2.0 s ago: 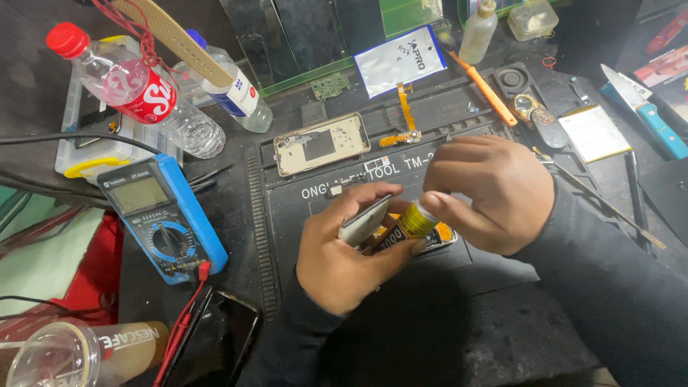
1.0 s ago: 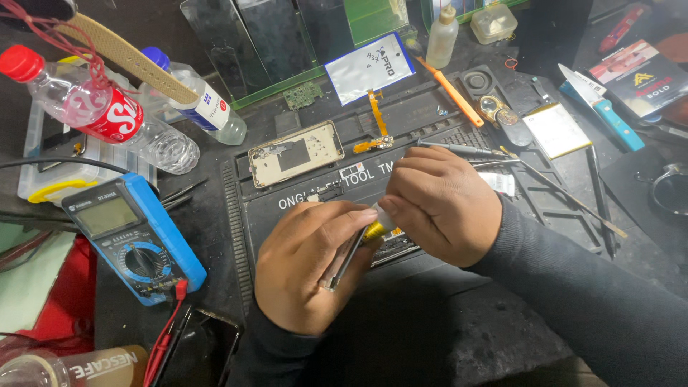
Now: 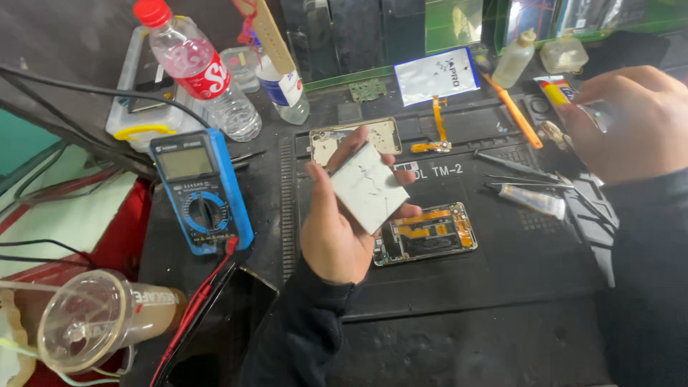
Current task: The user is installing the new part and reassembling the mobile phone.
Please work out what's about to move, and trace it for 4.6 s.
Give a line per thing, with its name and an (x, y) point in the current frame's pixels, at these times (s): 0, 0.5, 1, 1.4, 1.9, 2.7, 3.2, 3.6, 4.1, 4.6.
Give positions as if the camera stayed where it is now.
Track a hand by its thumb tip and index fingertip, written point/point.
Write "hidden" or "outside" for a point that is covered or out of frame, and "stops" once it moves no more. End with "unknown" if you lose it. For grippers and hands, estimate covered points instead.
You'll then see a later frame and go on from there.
yellow glue tube: (559, 97) (572, 111) stops
phone battery: (368, 187) (401, 202) (419, 193) (452, 168) (447, 216) (424, 231) stops
white smartphone with open back: (424, 234) (424, 234) (424, 234) (424, 234) (417, 234) (413, 235) (410, 236) (409, 236) (417, 235) (419, 233)
left hand: (309, 173)/(368, 139) (339, 187)/(380, 150) (389, 220)/(358, 159) (387, 236)/(381, 196) (395, 273)/(390, 240) (387, 270)/(383, 227) (390, 270)/(380, 217) (390, 270)/(381, 217) (401, 271)/(385, 230) (411, 281)/(404, 239)
right hand: (571, 112)/(581, 111) (448, 201)/(421, 219) (449, 185)/(416, 192) (490, 188)/(471, 165) (452, 249)/(448, 219) (439, 263)/(429, 242) (441, 265)/(428, 245) (443, 264)/(428, 245) (471, 269)/(449, 202) (466, 280)/(448, 198)

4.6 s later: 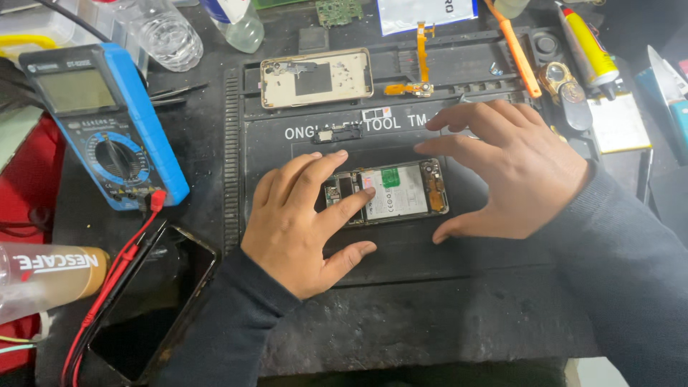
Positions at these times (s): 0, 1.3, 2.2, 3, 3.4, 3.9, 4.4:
phone battery: (394, 191) (380, 192) (382, 192) (383, 189) (384, 191) (386, 191) (393, 190)
white smartphone with open back: (387, 192) (371, 197) (374, 198) (381, 196) stops
left hand: (373, 248)/(369, 199) (365, 233)/(348, 187) (369, 231)/(352, 189) (370, 245)/(336, 169) (314, 226)/(319, 204) (305, 222)/(333, 202) (343, 220)/(345, 209)
right hand: (438, 247)/(425, 151) (394, 222)/(391, 214) (397, 226)/(389, 208) (402, 233)/(400, 215) (404, 230)/(399, 214) (402, 229)/(400, 210) (403, 208)/(404, 180)

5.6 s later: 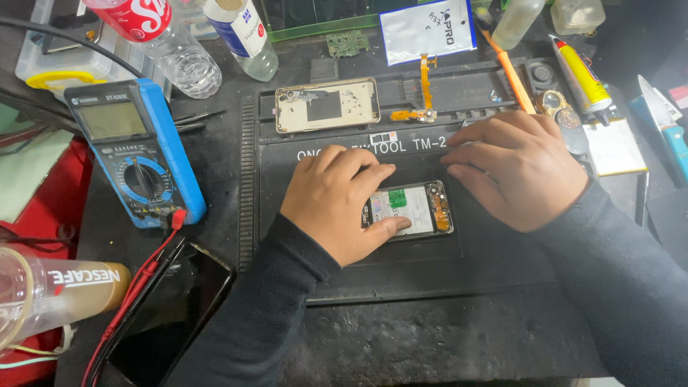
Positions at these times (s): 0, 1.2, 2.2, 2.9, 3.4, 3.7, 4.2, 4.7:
white smartphone with open back: (406, 211) (423, 209) (414, 185) (431, 198) stops
left hand: (407, 228)/(390, 177) (429, 239)/(436, 169) (422, 205)/(409, 180) (431, 216)/(412, 200) (435, 214)/(415, 199) (433, 209)/(414, 193) (432, 211)/(414, 194) (395, 221)/(419, 193)
right hand: (455, 173)/(450, 167) (444, 228)/(452, 192) (439, 202)/(442, 196) (458, 214)/(439, 213) (453, 212)/(444, 212) (451, 211)/(446, 203) (440, 214)/(443, 209) (439, 217)/(434, 183)

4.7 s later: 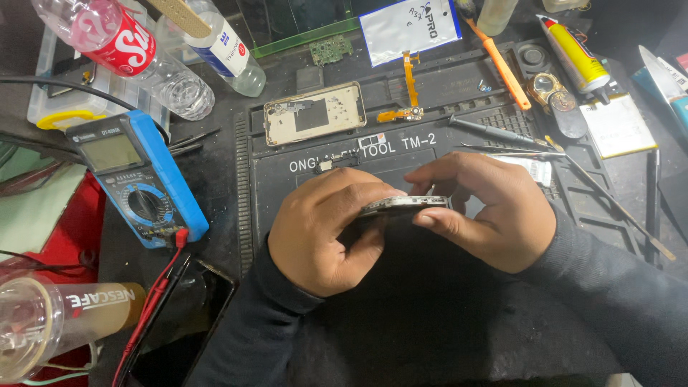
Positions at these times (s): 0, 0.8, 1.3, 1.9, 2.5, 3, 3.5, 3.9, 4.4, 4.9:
white smartphone with open back: (405, 205) (403, 182) (406, 183) (414, 181) (451, 146) (405, 218) (374, 338) (308, 332) outside outside
mint green charging cable: (59, 372) (59, 372) (59, 372) (59, 372) (59, 372) (59, 372) (233, 340) (238, 364) outside outside
left hand: (378, 229)/(396, 200) (379, 213)/(408, 219) (365, 194)/(403, 177) (380, 193)/(411, 186) (394, 177)/(440, 195) outside (288, 349)/(283, 342) (305, 332)/(303, 327) outside outside
right hand: (422, 221)/(418, 185) (419, 222)/(394, 187) (417, 215)/(398, 192) (418, 215)/(397, 177) (448, 184)/(431, 155) (409, 230)/(393, 197) (379, 350)/(370, 317) (313, 375)/(322, 343) outside outside

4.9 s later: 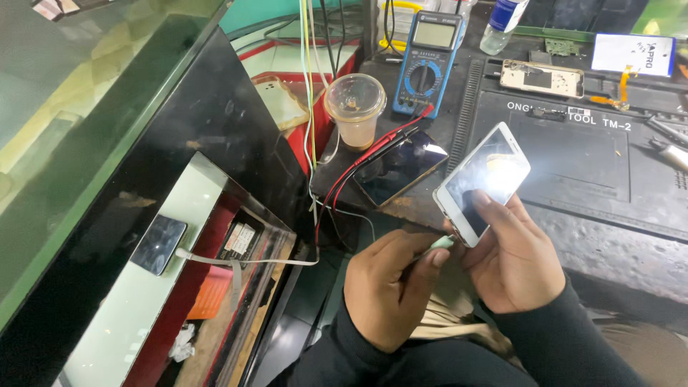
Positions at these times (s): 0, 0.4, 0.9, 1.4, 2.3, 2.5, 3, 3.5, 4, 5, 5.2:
white smartphone with open back: (483, 184) (488, 190) (493, 190) (490, 193) (509, 190) (514, 190) (521, 194) (522, 195) (515, 197) stops
mint green charging cable: (441, 244) (435, 245) (438, 243) (457, 247) stops
left hand: (438, 257)/(444, 250) (438, 260)/(440, 259) (441, 260)/(433, 249) (447, 263)/(441, 249) (441, 258)/(434, 245) (443, 257)/(436, 242) (450, 258)/(441, 241) (453, 261)/(441, 244) (450, 259)/(439, 241) stops
right hand: (479, 200)/(476, 186) (481, 209)/(483, 188) (487, 208)/(482, 187) (500, 205)/(485, 203) (499, 216)/(502, 193) (499, 218)/(504, 181) (502, 221)/(510, 182) (502, 221)/(512, 181) (500, 221)/(506, 188) (496, 224)/(504, 194) (493, 224)/(500, 194)

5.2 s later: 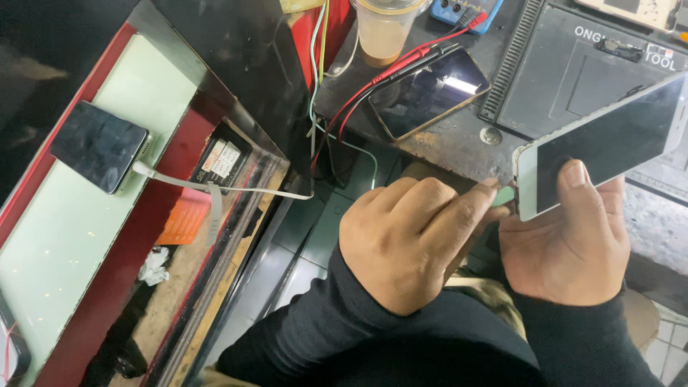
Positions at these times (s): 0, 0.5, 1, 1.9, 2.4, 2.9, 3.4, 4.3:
white smartphone with open back: (605, 145) (609, 145) (610, 148) (539, 148) (514, 146) (501, 143) (480, 150) (485, 148)
mint green charging cable: (502, 196) (502, 195) (503, 199) (396, 212) (384, 195) (425, 211) (441, 238) (450, 235)
left hand: (503, 214)/(492, 191) (501, 212)/(492, 189) (505, 219)/(495, 192) (452, 205)/(448, 197) (436, 197)/(432, 194) (431, 201)/(428, 196) (436, 232)/(420, 238) (446, 228)/(432, 234)
right hand: (567, 175)/(580, 137) (566, 175)/(583, 163) (567, 179)/(586, 171) (499, 184)/(523, 143) (475, 183)/(503, 146) (474, 175)/(483, 135) (463, 203)/(466, 156) (468, 201)/(474, 162)

